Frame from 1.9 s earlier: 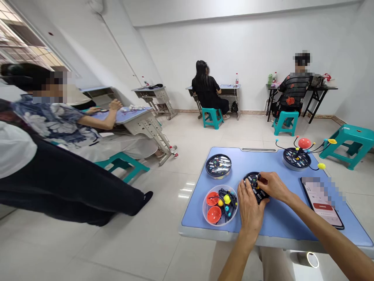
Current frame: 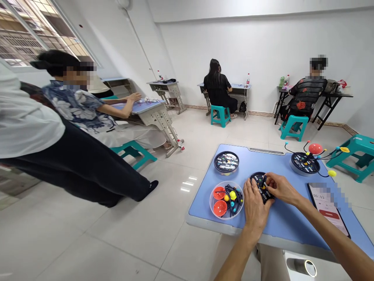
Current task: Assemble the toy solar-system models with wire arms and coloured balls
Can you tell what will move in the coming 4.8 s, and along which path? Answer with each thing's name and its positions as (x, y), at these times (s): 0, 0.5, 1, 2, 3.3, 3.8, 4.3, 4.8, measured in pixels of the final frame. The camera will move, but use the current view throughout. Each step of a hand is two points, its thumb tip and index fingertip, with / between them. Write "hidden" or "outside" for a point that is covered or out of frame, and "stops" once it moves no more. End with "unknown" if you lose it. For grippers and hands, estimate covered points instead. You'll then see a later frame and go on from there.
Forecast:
short straight black rod: (267, 182) (262, 181) (264, 183) (265, 179) (273, 176) (276, 178) (283, 177) (290, 176)
left hand: (268, 199)/(254, 179) (266, 198)/(254, 178) (264, 197)/(254, 179) (268, 200)/(255, 179) (264, 202)/(260, 186) (224, 199)/(228, 188) (226, 195)/(233, 188) (224, 201)/(233, 205)
right hand: (267, 187)/(262, 183) (262, 184)/(263, 188) (261, 184)/(264, 189) (262, 182)/(264, 189) (267, 179)/(266, 183) (268, 181)/(268, 184) (272, 180)/(273, 182) (282, 177)/(282, 181)

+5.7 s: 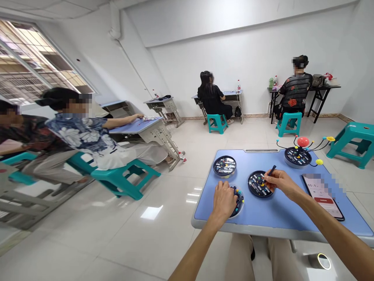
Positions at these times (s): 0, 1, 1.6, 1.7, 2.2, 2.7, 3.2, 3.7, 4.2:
short straight black rod: (271, 173) (276, 167) (266, 174) (265, 174) (262, 176) hidden hidden hidden hidden
left hand: (235, 195)/(235, 200) (231, 191)/(231, 192) (268, 196)/(252, 181) (266, 195)/(252, 179) stops

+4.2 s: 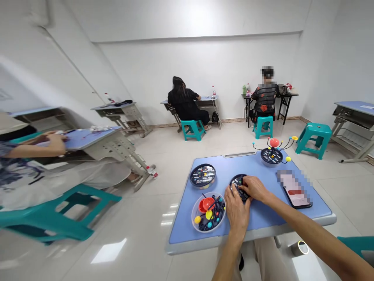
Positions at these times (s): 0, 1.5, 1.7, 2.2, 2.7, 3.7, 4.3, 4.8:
short straight black rod: hidden (243, 178) (249, 171) (253, 176) (249, 177) (240, 180) stops
right hand: (240, 186)/(243, 188) (241, 182)/(242, 187) (245, 177)/(245, 181) (251, 177)/(252, 182) (245, 180)/(246, 184) (241, 181)/(241, 185) (242, 185)/(242, 189) (241, 185)/(241, 188)

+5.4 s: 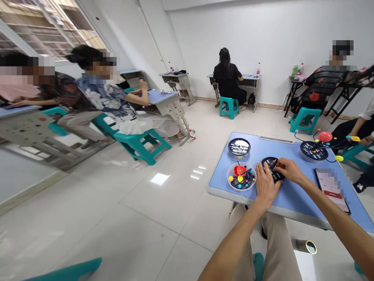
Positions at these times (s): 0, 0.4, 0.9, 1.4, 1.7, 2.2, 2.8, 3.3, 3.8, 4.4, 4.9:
curved black wire arm: hidden hidden hidden (263, 169) (267, 175) (266, 176) (273, 181) (266, 195) (272, 215) (278, 203) (283, 193)
black connector arm with ring end: hidden hidden hidden hidden hidden hidden hidden (254, 178) (269, 187) (262, 179) (248, 188)
left hand: (279, 181)/(266, 162) (282, 183)/(268, 162) (233, 188)/(235, 184) (240, 183)/(246, 188) (237, 168)/(240, 169) (237, 170)/(240, 173) (247, 167)/(249, 170) (258, 170)/(252, 170) (279, 186)/(274, 197) (262, 178)/(260, 178) (251, 184)/(248, 184)
right hand: (275, 167)/(275, 169) (279, 164)/(277, 161) (249, 173)/(245, 176) (262, 170)/(263, 173) (266, 172)/(265, 176) (267, 175)/(265, 180) (273, 173)/(269, 176) (276, 177)/(272, 175) (280, 190)/(277, 190) (278, 211)/(268, 211) (305, 196)/(300, 198)

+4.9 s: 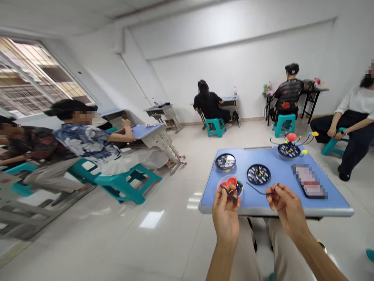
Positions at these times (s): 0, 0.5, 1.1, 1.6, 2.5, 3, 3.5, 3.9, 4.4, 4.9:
curved black wire arm: (259, 191) (267, 202) (272, 199) (269, 197) (282, 190) (273, 194) (275, 195) (283, 197) stops
black connector arm with ring end: (229, 194) (249, 199) (252, 197) (251, 199) (254, 200) (253, 208) (250, 206) (246, 204) stops
left hand: (229, 189)/(230, 191) (253, 196)/(252, 195) (259, 197)/(259, 198) (256, 196)/(255, 197) (258, 198)/(260, 199) (246, 203)/(254, 204) (251, 204)/(253, 204) (246, 203)/(248, 202) (248, 203)/(251, 202) (249, 201)/(252, 202)
right hand: (275, 188)/(273, 191) (282, 190)/(281, 195) (281, 188)/(275, 188) (278, 188)/(272, 185) (272, 197)/(274, 201) (265, 196)/(266, 200) (267, 199)/(267, 203) (272, 202)/(270, 205) (271, 200)/(269, 202) (268, 201)/(267, 202)

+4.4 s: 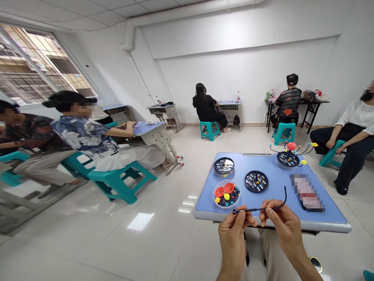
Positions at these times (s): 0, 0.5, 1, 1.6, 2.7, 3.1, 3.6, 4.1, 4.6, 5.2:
curved black wire arm: (280, 205) (279, 205) (286, 196) (280, 168) (274, 170) stops
black connector arm with ring end: (244, 211) (244, 209) (255, 196) (259, 170) (258, 176) (259, 179) stops
left hand: (245, 210)/(248, 209) (246, 208)/(249, 209) (259, 195)/(262, 199) (256, 174)/(256, 166) (255, 178)/(257, 176) (254, 181)/(256, 182) (255, 182)/(256, 177) (215, 198)/(220, 195) (215, 199)/(219, 199) (220, 199)/(225, 204)
right hand: (268, 209)/(266, 211) (265, 209)/(264, 211) (267, 195)/(266, 193) (267, 167)/(267, 169) (263, 171)/(265, 174) (262, 175)/(267, 179) (267, 177)/(271, 177) (235, 193)/(232, 198) (232, 196)/(229, 200) (234, 186)/(231, 191)

